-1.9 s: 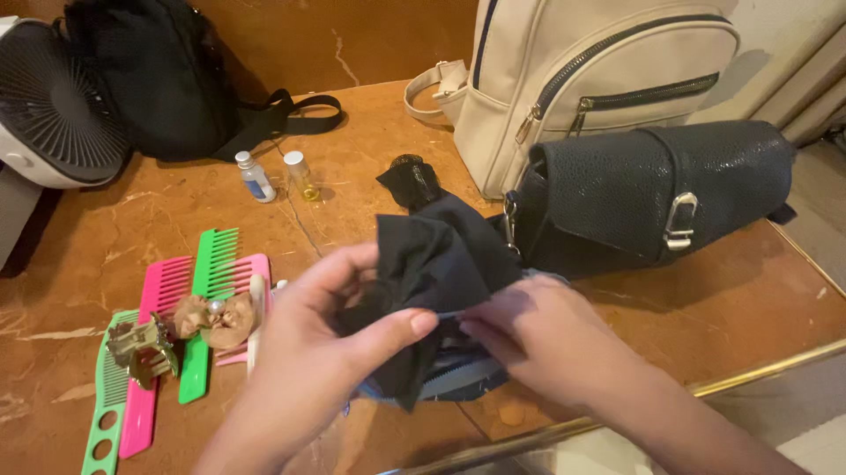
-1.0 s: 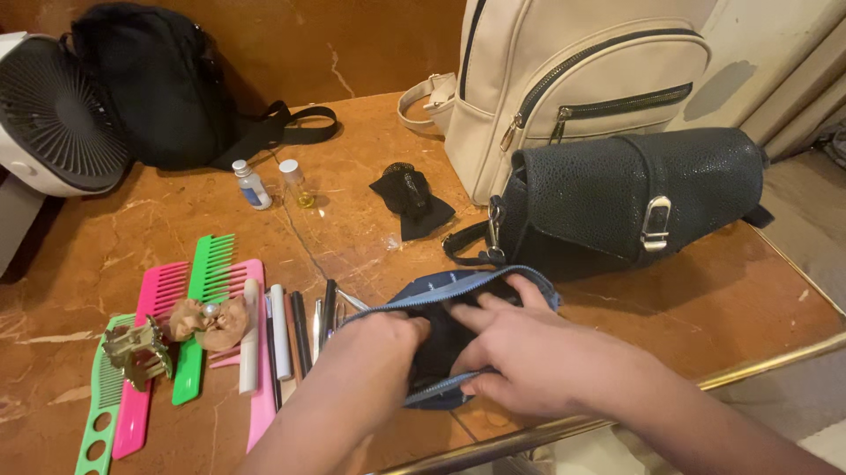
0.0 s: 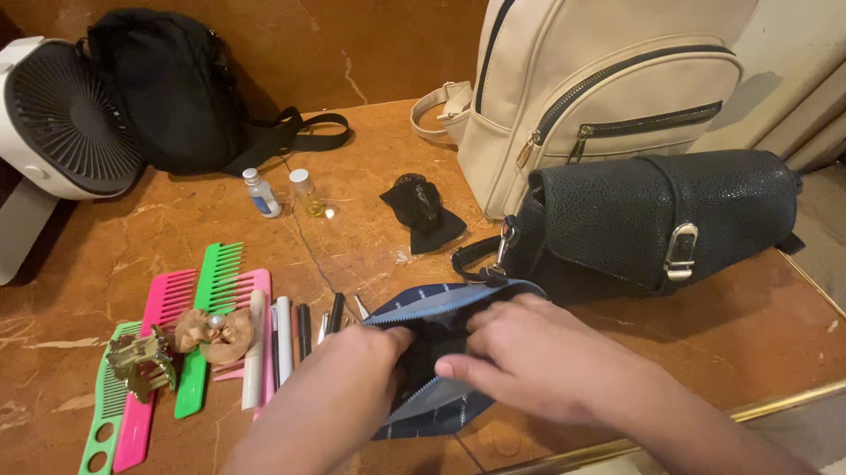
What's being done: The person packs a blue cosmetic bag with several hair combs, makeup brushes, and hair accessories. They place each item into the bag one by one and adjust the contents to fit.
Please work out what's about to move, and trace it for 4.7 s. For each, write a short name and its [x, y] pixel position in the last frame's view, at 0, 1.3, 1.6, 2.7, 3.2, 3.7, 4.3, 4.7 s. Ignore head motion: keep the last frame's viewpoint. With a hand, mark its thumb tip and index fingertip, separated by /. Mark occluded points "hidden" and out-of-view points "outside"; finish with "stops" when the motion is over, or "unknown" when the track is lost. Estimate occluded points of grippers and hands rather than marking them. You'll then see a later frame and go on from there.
blue cosmetic bag: [436, 359] [437, 334] [472, 366] stops
black fabric hair bow: [426, 356] [438, 338] hidden hidden hidden hidden hidden hidden
black hair bow with net: [422, 212] [422, 212] [416, 207] [432, 224] [455, 273] [465, 282] [465, 257] [464, 248]
left hand: [397, 371]/[405, 352] [389, 343]/[404, 343] [403, 215]/[412, 193] [411, 255]/[405, 217] [420, 268]/[417, 253] [493, 356]/[506, 325] [443, 260]/[420, 221] [420, 264]/[396, 229]
right hand: [450, 371]/[491, 374] [465, 390]/[455, 379] [448, 260]/[443, 251] [452, 217]/[428, 214] [479, 276]/[457, 265] [532, 238]/[478, 257] [490, 244]/[464, 232] [492, 222]/[469, 223]

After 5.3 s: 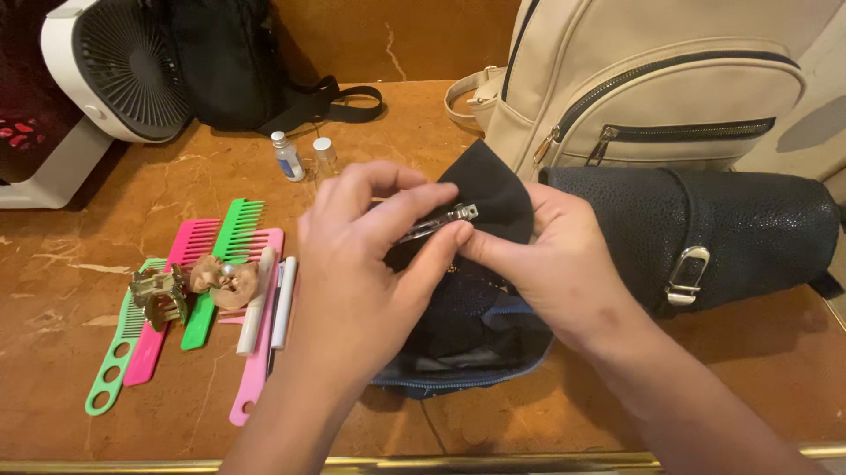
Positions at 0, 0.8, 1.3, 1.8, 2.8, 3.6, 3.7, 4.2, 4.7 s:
blue cosmetic bag: [456, 346] [456, 346] [456, 346] [456, 346] [456, 346] [456, 346] [456, 346] [456, 346] [428, 334]
black hair bow with net: [463, 224] [460, 228] [462, 225] [465, 230] [456, 224] [466, 243] [458, 245] [354, 195] [445, 343]
left hand: [454, 235]/[445, 195] [423, 231]/[414, 206] [414, 240]/[400, 200] [443, 235]/[432, 189] [417, 236]/[419, 214] [449, 267]/[430, 230] [455, 261]/[418, 192] [366, 235]/[344, 176] [434, 367]/[456, 319]
right hand: [459, 235]/[453, 211] [464, 228]/[468, 196] [467, 233]/[468, 195] [453, 244]/[454, 190] [463, 234]/[487, 148] [470, 250]/[449, 229] [468, 254]/[445, 228] [469, 337]/[474, 316] [496, 373]/[459, 297]

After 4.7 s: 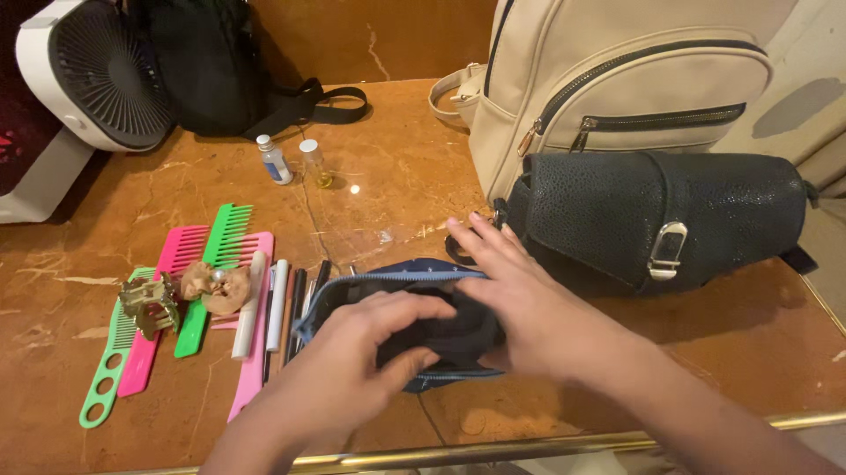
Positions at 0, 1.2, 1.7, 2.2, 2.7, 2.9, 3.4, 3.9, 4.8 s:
blue cosmetic bag: [420, 330] [426, 323] [425, 324] [425, 322] [425, 320] [423, 322] [434, 324] [396, 325] [408, 347]
black hair bow with net: [436, 336] [449, 317] [448, 322] [435, 317] [451, 315] [459, 313] [449, 316] [388, 327] hidden
gold flower claw clip: [149, 303] [149, 303] [149, 303] [149, 303] [149, 303] [149, 303] [149, 303] [149, 303] [153, 252]
beige bow clip with pearl: [215, 286] [215, 286] [215, 286] [215, 286] [215, 286] [215, 286] [215, 286] [215, 286] [217, 263]
left hand: [427, 362]/[446, 313] [436, 306]/[428, 295] [444, 307]/[445, 285] [406, 340]/[419, 288] [420, 345]/[438, 299] [456, 337]/[453, 302] [433, 326]/[438, 304] [364, 319]/[369, 306] [161, 262]/[149, 241]
right hand: [489, 365]/[449, 292] [469, 347]/[435, 281] [469, 353]/[433, 279] [470, 353]/[436, 279] [468, 352]/[438, 280] [472, 353]/[439, 284] [469, 336]/[444, 287] [413, 314]/[411, 306] [234, 252]/[235, 251]

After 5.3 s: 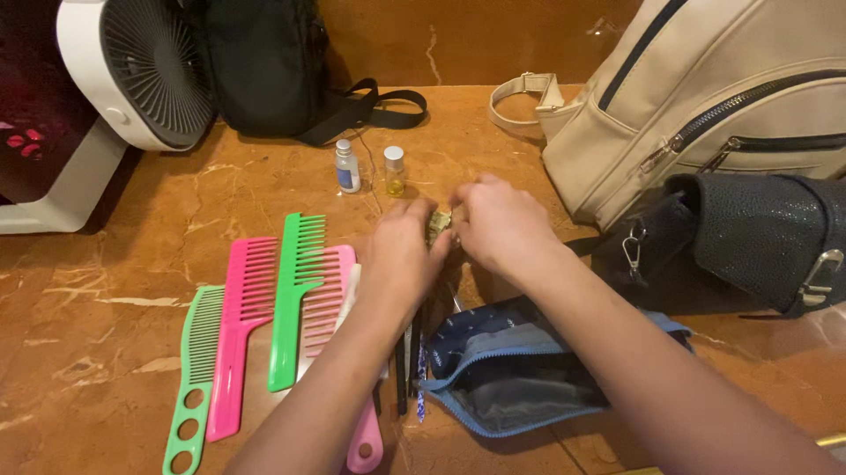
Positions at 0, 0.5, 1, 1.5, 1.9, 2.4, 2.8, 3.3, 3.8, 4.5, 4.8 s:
blue cosmetic bag: [529, 372] [529, 372] [529, 372] [529, 372] [529, 372] [587, 359] [556, 322] [576, 322] [586, 326] [574, 325] [558, 320]
gold flower claw clip: [439, 224] [401, 218] stops
beige bow clip with pearl: [419, 256] [482, 241] stops
bright green wide-tooth comb: [293, 297] [295, 268] [285, 271] [524, 201] [715, 213] [797, 212] [648, 286] [590, 300] [582, 305] [593, 304] [587, 301]
cream makeup tube: [349, 297] [354, 329] [346, 354] [356, 335] [365, 319] stops
left hand: [450, 233]/[432, 202] [315, 289]/[288, 261] [277, 303]/[265, 266] [488, 254]/[465, 184] [643, 269]/[644, 235] [688, 286]/[683, 243] [555, 302]/[571, 282] [499, 311]/[517, 302] [488, 328]/[511, 316] [507, 317]/[506, 305] [505, 321]/[500, 300]
right hand: [460, 219]/[457, 205] [356, 299]/[350, 259] [338, 325]/[348, 304] [587, 326]/[590, 312] [669, 371]/[689, 343] [660, 329]/[629, 296] [657, 295]/[619, 259] [661, 279]/[630, 252] [665, 273]/[633, 255] [546, 311]/[530, 276] [540, 317]/[531, 293]

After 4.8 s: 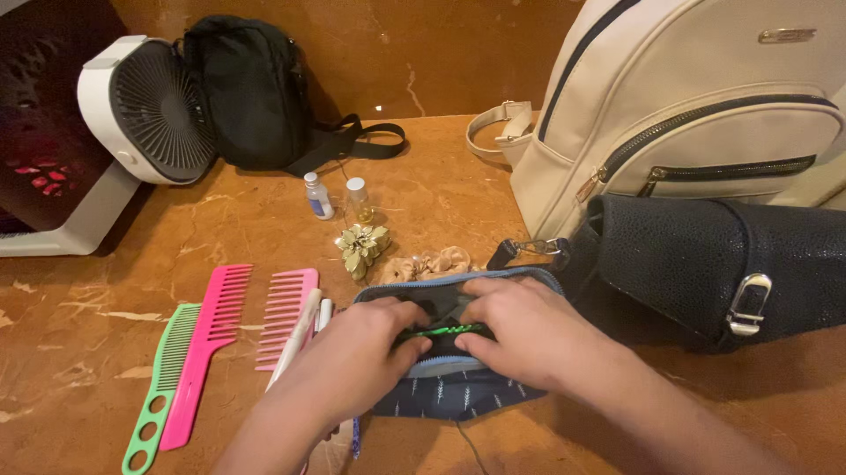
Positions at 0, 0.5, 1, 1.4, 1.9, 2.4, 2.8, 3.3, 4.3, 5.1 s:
blue cosmetic bag: [449, 350] [398, 374] [337, 344] [337, 344] [337, 344] [337, 344] [472, 344] [473, 347] [439, 359] [435, 359]
bright green wide-tooth comb: [443, 331] [344, 343] stops
light pink wide-tooth comb: [288, 346] [288, 346] [283, 350] [280, 356] [273, 354] [325, 257] [488, 313] [437, 315] [388, 337] [418, 327]
cream makeup tube: [296, 339] [296, 339] [279, 330] [306, 328] [307, 329] [315, 312] [323, 294] stops
left hand: [422, 349]/[424, 327] [288, 370]/[270, 345] [277, 369]/[264, 361] [304, 396]/[274, 354] [279, 403]/[251, 380] [303, 320]/[306, 306] [434, 327]/[449, 312] [380, 330]/[400, 322] [348, 323]/[366, 324] [371, 304]/[353, 336]
right hand: [464, 346]/[464, 321] [362, 328]/[363, 311] [283, 365]/[266, 339] [305, 366]/[291, 349] [310, 379]/[294, 354] [426, 327]/[431, 307] [523, 384]/[516, 340] [528, 374]/[525, 350] [407, 342]/[401, 326] [430, 346]/[409, 335]

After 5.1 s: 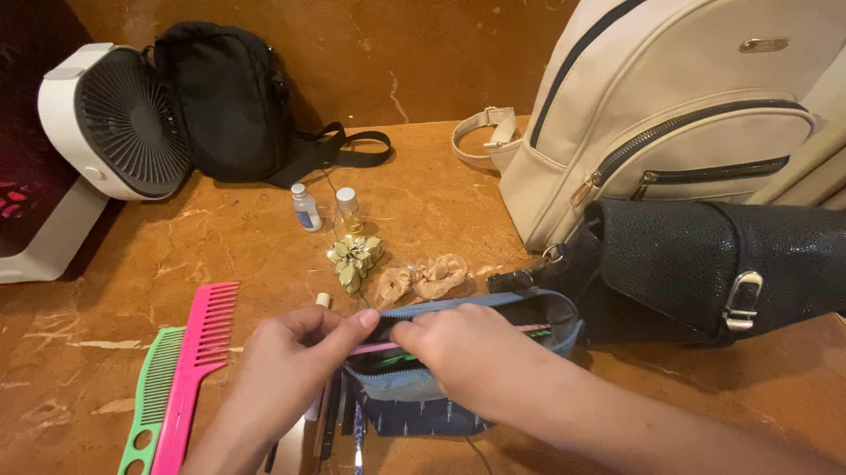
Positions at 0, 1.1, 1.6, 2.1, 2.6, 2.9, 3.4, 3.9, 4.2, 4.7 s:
blue cosmetic bag: [443, 372] [450, 371] [397, 387] [410, 374] [410, 374] [410, 374] [454, 373] [473, 362] [467, 367] [478, 354]
light pink wide-tooth comb: [423, 340] [414, 362] [297, 381] [297, 381] hidden hidden hidden hidden hidden hidden
hot pink comb: [193, 375] [193, 375] [193, 375] [202, 355] [197, 370] [265, 321] [419, 349] [450, 331] stops
left hand: [369, 318]/[351, 352] [365, 309]/[336, 311] [267, 339]/[257, 336] [179, 413]/[160, 380] [97, 430]/[108, 390] [166, 377]/[182, 349] [351, 376]/[365, 371] [410, 349]/[426, 338] [419, 351]/[429, 339] [424, 346]/[432, 338]
right hand: [432, 357]/[411, 348] [436, 368]/[408, 370] [336, 357]/[323, 344] [204, 408]/[187, 382] [172, 373]/[143, 364] [252, 349]/[228, 304] [517, 411]/[513, 379] [515, 399]/[515, 372] [521, 387]/[499, 372] [461, 421]/[443, 401]

